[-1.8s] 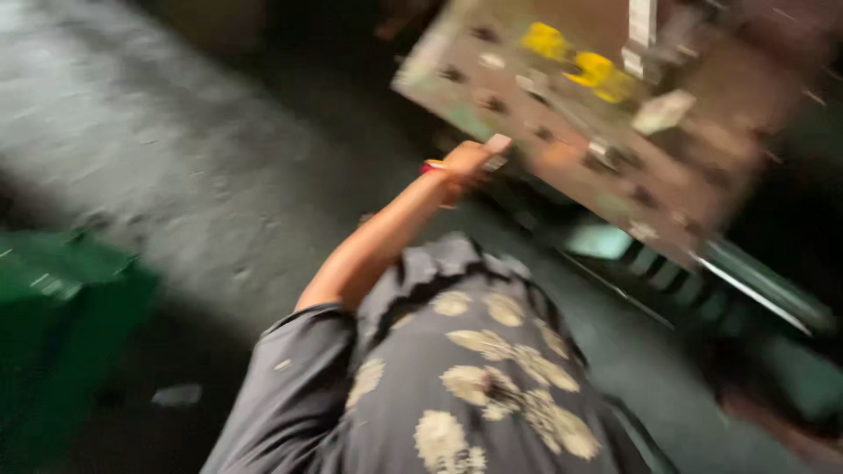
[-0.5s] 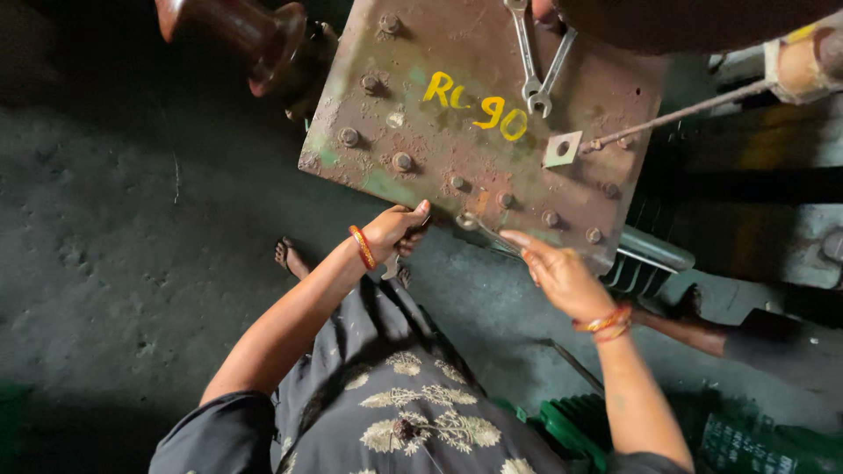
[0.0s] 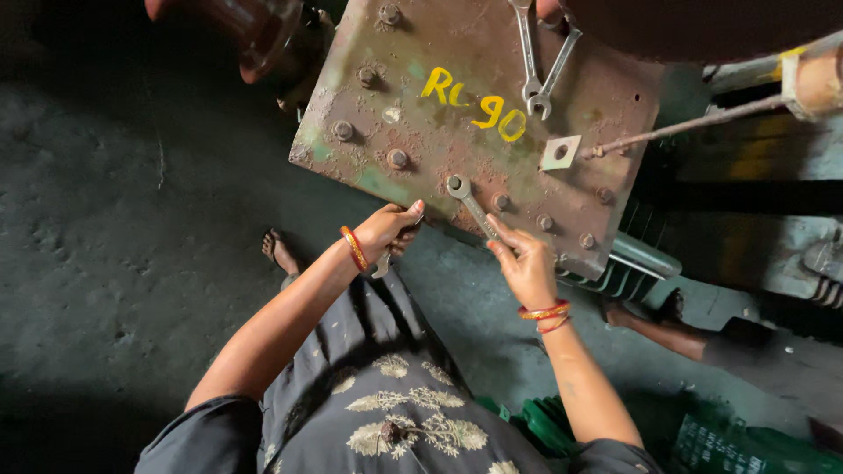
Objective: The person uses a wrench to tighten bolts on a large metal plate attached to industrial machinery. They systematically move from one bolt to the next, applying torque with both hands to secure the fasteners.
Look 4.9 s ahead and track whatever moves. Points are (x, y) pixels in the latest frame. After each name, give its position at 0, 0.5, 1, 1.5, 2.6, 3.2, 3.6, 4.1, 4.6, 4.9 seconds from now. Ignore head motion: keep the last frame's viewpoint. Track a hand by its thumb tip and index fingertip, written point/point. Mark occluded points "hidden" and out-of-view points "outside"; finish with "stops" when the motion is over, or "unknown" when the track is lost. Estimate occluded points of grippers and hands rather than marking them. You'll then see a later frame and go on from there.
silver open-end wrench: (485, 224) (464, 254) (442, 266) (430, 258) (434, 267) (463, 282) (465, 268) (470, 265) (456, 265) (459, 272)
silver open-end wrench: (393, 250) (399, 253) (401, 258) hidden hidden (394, 279) hidden hidden hidden hidden
small rusty hex bolt: (454, 184) (459, 194) (459, 194) (468, 208) (477, 228) (467, 221) (467, 218) (474, 214) stops
left hand: (422, 201)/(406, 227) (420, 206)/(409, 248) (416, 202)/(412, 249) (417, 225)/(443, 266) (454, 268)/(461, 298) (421, 222)/(413, 263) (427, 220)/(430, 253) (435, 219)/(426, 265) (439, 227)/(448, 272) (451, 249)/(464, 289)
right hand: (490, 244)/(491, 218) (462, 281)/(459, 253) (447, 271)/(428, 275) (437, 255)/(409, 269) (429, 265)/(396, 289) (473, 291)/(451, 323) (475, 272)/(467, 314) (472, 276)/(468, 315) (457, 273)/(438, 308) (457, 278)/(433, 313)

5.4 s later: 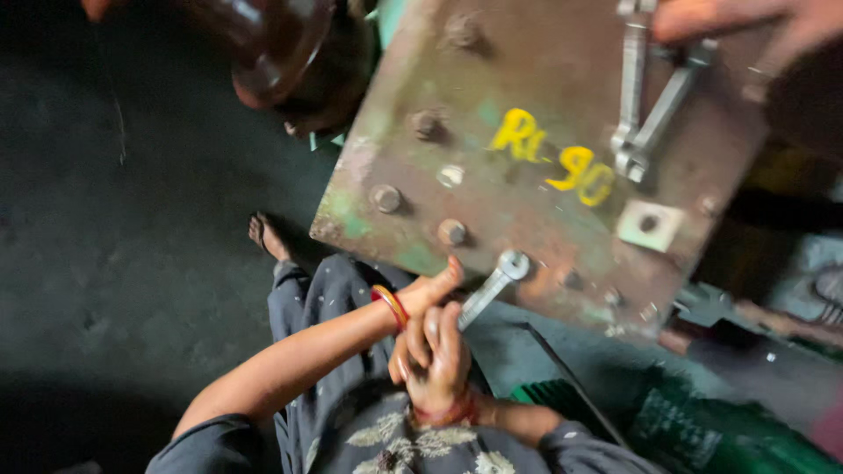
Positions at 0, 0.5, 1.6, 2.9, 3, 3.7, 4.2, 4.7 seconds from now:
silver open-end wrench: (472, 308) (593, 334) (571, 234) (500, 297) (485, 284) (461, 258) (565, 249) (530, 268)
small rusty hex bolt: (569, 278) (569, 278) (514, 222) (522, 239) (517, 234) (488, 212) stops
left hand: (458, 261)/(467, 277) (432, 240)/(434, 235) (484, 223)/(489, 221) (468, 258)/(474, 254) (462, 258)/(469, 252) (453, 252)/(457, 237) (472, 251)/(481, 231) (442, 213)/(462, 225)
right hand: (463, 307)/(436, 345) (579, 344)/(558, 335) (570, 236)/(572, 234) (476, 269)/(461, 303) (463, 263)/(450, 296) (445, 278)/(429, 306) (581, 257)/(573, 275) (533, 275)/(536, 306)

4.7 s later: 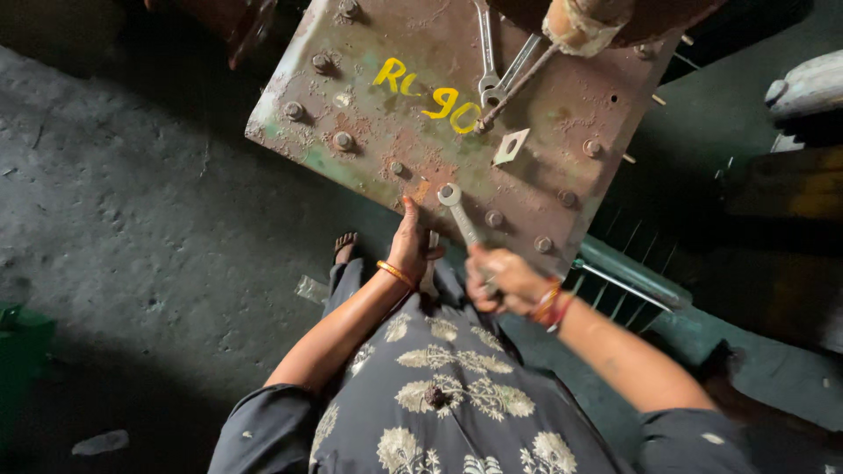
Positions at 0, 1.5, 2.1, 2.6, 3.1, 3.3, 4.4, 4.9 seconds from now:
silver open-end wrench: (472, 238) (499, 195) (409, 161) (489, 232) (509, 191) (508, 215) (529, 206) (538, 208)
silver open-end wrench: (432, 254) (421, 237) (431, 244) (440, 250) (430, 248) (439, 250) (444, 248) (455, 247)
small rusty hex bolt: (448, 192) (444, 167) (466, 182) (450, 183) (451, 178) (458, 181) (449, 190) (449, 190)
left hand: (409, 198)/(430, 214) (415, 169)/(434, 183) (439, 181)/(462, 195) (432, 174)/(453, 190) (418, 176)/(441, 188) (425, 176)/(446, 184) (432, 202)/(449, 192) (441, 202)/(453, 201)
right hand: (474, 245)/(479, 276) (506, 195)/(518, 218) (396, 91)/(369, 103) (496, 246)/(494, 261) (520, 197)/(533, 220) (512, 218)/(523, 244) (519, 220)/(522, 233) (543, 223)/(544, 239)

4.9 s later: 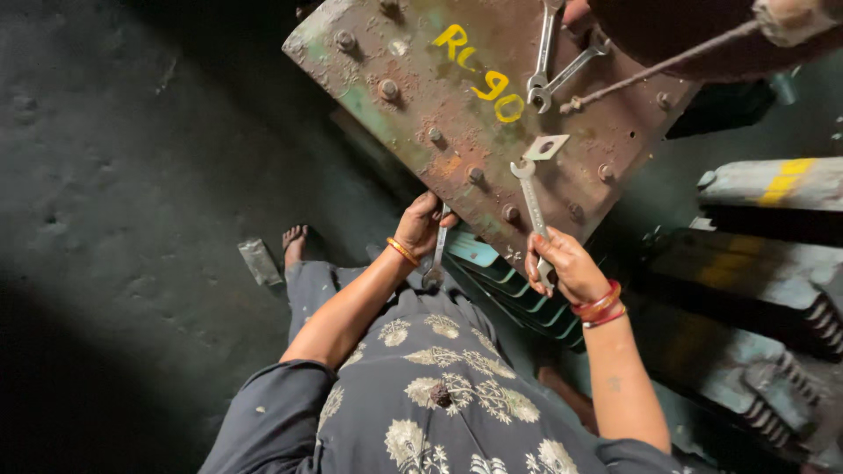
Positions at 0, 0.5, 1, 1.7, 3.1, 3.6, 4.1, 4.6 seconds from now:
silver open-end wrench: (536, 221) (559, 231) (534, 228) (527, 232) (460, 203) (465, 239) (437, 245) (428, 213)
silver open-end wrench: (441, 240) (445, 239) (437, 222) (447, 238) hidden (431, 255) (438, 252) (448, 247)
small rusty hex bolt: (476, 175) (476, 175) (476, 175) (476, 175) (476, 175) (467, 186) (473, 202) (487, 221)
left hand: (440, 192)/(451, 194) (460, 196)/(468, 183) (463, 171)/(474, 168) (437, 192)/(456, 189) (411, 184)/(439, 205) (403, 181)/(443, 188) (418, 233)/(441, 219) (407, 170)/(391, 197)
right hand: (537, 236)/(533, 251) (558, 244)/(548, 260) (543, 235)/(539, 256) (536, 240)/(532, 262) (446, 220)/(438, 250) (470, 251)/(458, 278) (437, 242)/(408, 273) (422, 184)/(411, 173)

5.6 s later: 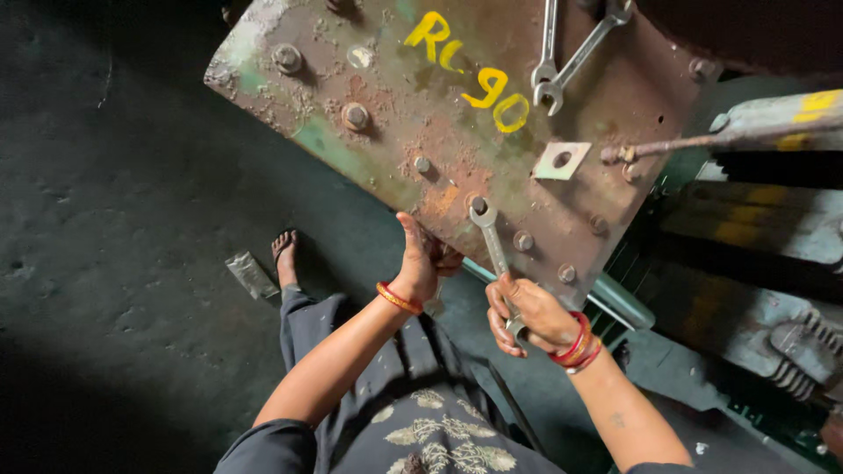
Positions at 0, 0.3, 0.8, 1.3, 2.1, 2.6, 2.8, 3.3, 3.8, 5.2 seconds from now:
silver open-end wrench: (499, 269) (510, 263) (476, 275) (439, 234) (474, 268) (454, 261) (460, 268) (449, 276) (428, 245) (477, 277)
silver open-end wrench: (437, 280) (444, 277) hidden hidden (416, 294) hidden hidden hidden hidden hidden
small rusty hex bolt: (479, 207) (485, 206) (493, 214) (513, 226) (471, 186) (478, 202) (484, 209) (503, 231) (492, 222) (488, 217)
left hand: (395, 216)/(439, 246) (401, 219)/(444, 252) (412, 226)/(449, 254) (426, 192)/(414, 237) (390, 198)/(441, 219) (398, 215)/(445, 226) (403, 223)/(449, 251) (429, 280)/(467, 311) (398, 268)/(435, 299) (411, 235)/(451, 264)
right hand: (509, 274)/(510, 317) (517, 267)/(526, 313) (473, 278)/(471, 330) (431, 213)/(400, 246) (484, 279)/(468, 307) (462, 268)/(442, 303) (463, 271)/(443, 313) (449, 270)/(433, 307) (418, 219)/(395, 260) (483, 284)/(472, 326)

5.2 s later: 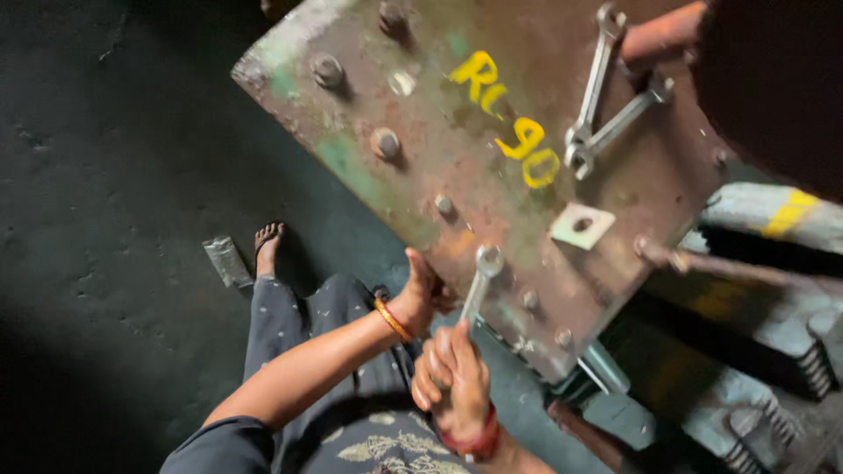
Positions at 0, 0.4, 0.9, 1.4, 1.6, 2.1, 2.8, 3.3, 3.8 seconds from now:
silver open-end wrench: (468, 317) (464, 335) (448, 321) (441, 296) (456, 287) (540, 291) (536, 297) (516, 322) (467, 329)
silver open-end wrench: hidden hidden hidden hidden hidden (413, 285) (418, 281) (433, 309) hidden
small rusty hex bolt: (490, 258) (508, 280) (506, 278) (490, 251) (502, 263) stops
small rusty hex bolt: (529, 300) (529, 300) (529, 300) (529, 300) (529, 300) (529, 300) (529, 300) (537, 302) (586, 360)
left hand: (405, 257)/(439, 292) (437, 290)/(481, 308) (443, 321)/(464, 338) (428, 272)/(432, 269) (420, 285)/(436, 283) (429, 266)/(438, 265) (440, 260)/(446, 257) (472, 267)/(475, 263) (449, 319)/(463, 308)
right hand: (472, 326)/(454, 367) (463, 339)/(435, 374) (440, 315)/(430, 299) (435, 310)/(421, 303) (441, 301)/(425, 299) (557, 303)/(542, 301) (546, 308)/(537, 307) (512, 339)/(516, 324) (434, 325)/(451, 303)

